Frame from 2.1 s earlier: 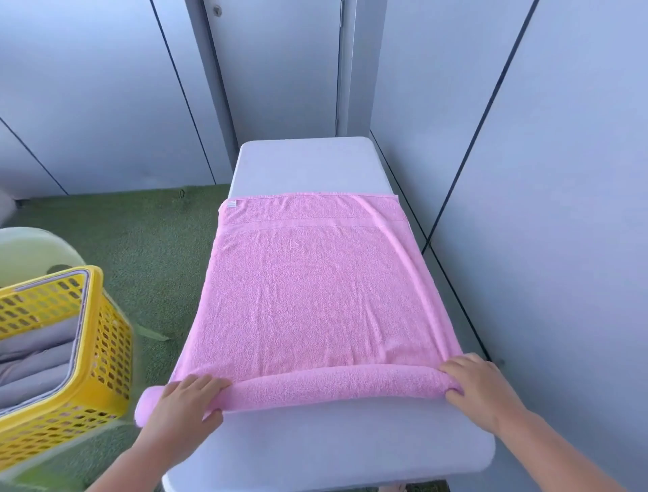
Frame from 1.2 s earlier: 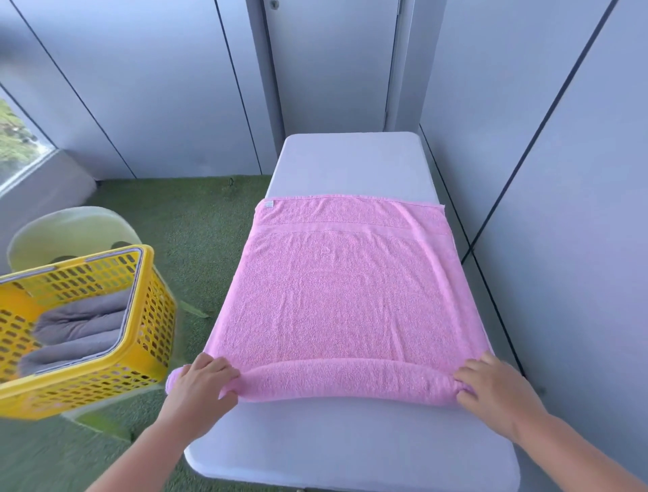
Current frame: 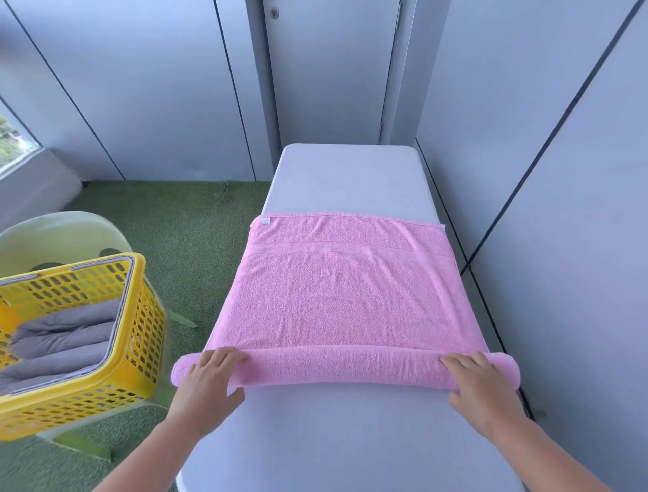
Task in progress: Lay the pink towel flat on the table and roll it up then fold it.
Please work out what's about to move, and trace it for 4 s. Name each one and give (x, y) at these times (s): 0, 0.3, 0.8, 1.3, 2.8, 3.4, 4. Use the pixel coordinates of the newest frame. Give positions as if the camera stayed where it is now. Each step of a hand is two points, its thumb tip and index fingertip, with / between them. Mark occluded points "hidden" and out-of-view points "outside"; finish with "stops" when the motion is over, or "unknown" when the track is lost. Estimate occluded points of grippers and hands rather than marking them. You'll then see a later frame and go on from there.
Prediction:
pink towel: (347, 302) (347, 315) (348, 305) (347, 302) (349, 303) (347, 307) (348, 315)
left hand: (238, 394)/(244, 366) (237, 388)/(238, 384) (240, 393)/(244, 370) (235, 358)/(245, 346) (245, 361)/(253, 335) (237, 348)/(249, 333) (244, 348)/(250, 341)
right hand: (464, 411)/(447, 376) (457, 386)/(461, 399) (458, 410)/(445, 381) (457, 372)/(443, 353) (455, 377)/(445, 349) (456, 357)/(440, 335) (454, 346)/(439, 336)

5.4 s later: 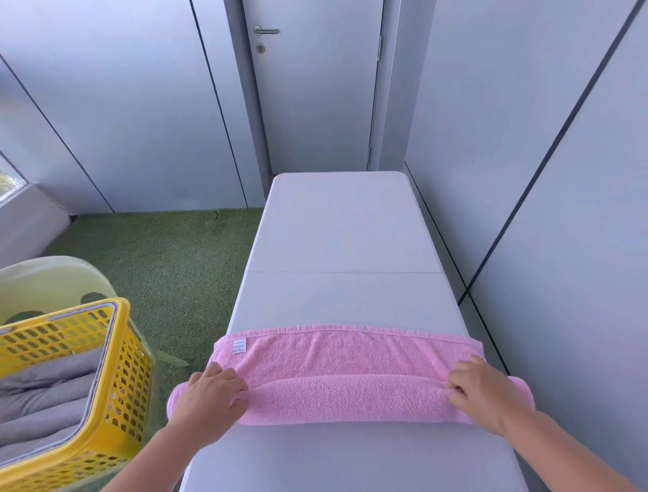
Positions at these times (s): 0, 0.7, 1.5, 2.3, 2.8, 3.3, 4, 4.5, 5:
pink towel: (348, 377) (350, 379) (349, 387) (354, 375) (352, 379) (349, 353) (355, 360) (370, 371) (373, 374)
left hand: (242, 399)/(239, 404) (248, 401)/(246, 396) (245, 395)/(251, 387) (246, 387)/(255, 353) (341, 386)/(344, 354) (257, 356)/(259, 331) (333, 357)/(329, 361) (375, 380)/(376, 335) (328, 396)/(348, 341)
right hand: (455, 388)/(463, 401) (447, 396)/(458, 401) (445, 387)/(452, 392) (446, 379)/(435, 367) (344, 388)/(348, 359) (446, 359)/(443, 346) (364, 367)/(381, 359) (383, 401)/(371, 350) (416, 403)/(401, 342)

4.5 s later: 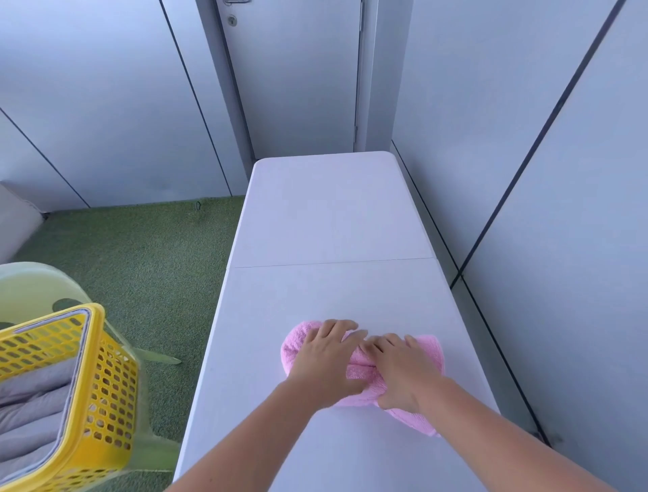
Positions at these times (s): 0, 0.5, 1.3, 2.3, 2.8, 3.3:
pink towel: (362, 370) (365, 373) (118, 394) outside outside outside
left hand: (368, 381)/(367, 332) (319, 400)/(338, 339) (58, 453)/(63, 369) outside outside outside
right hand: (378, 400)/(363, 346) (411, 400)/(394, 336) (186, 391)/(162, 327) outside (21, 445)/(33, 388) (31, 464)/(42, 400)

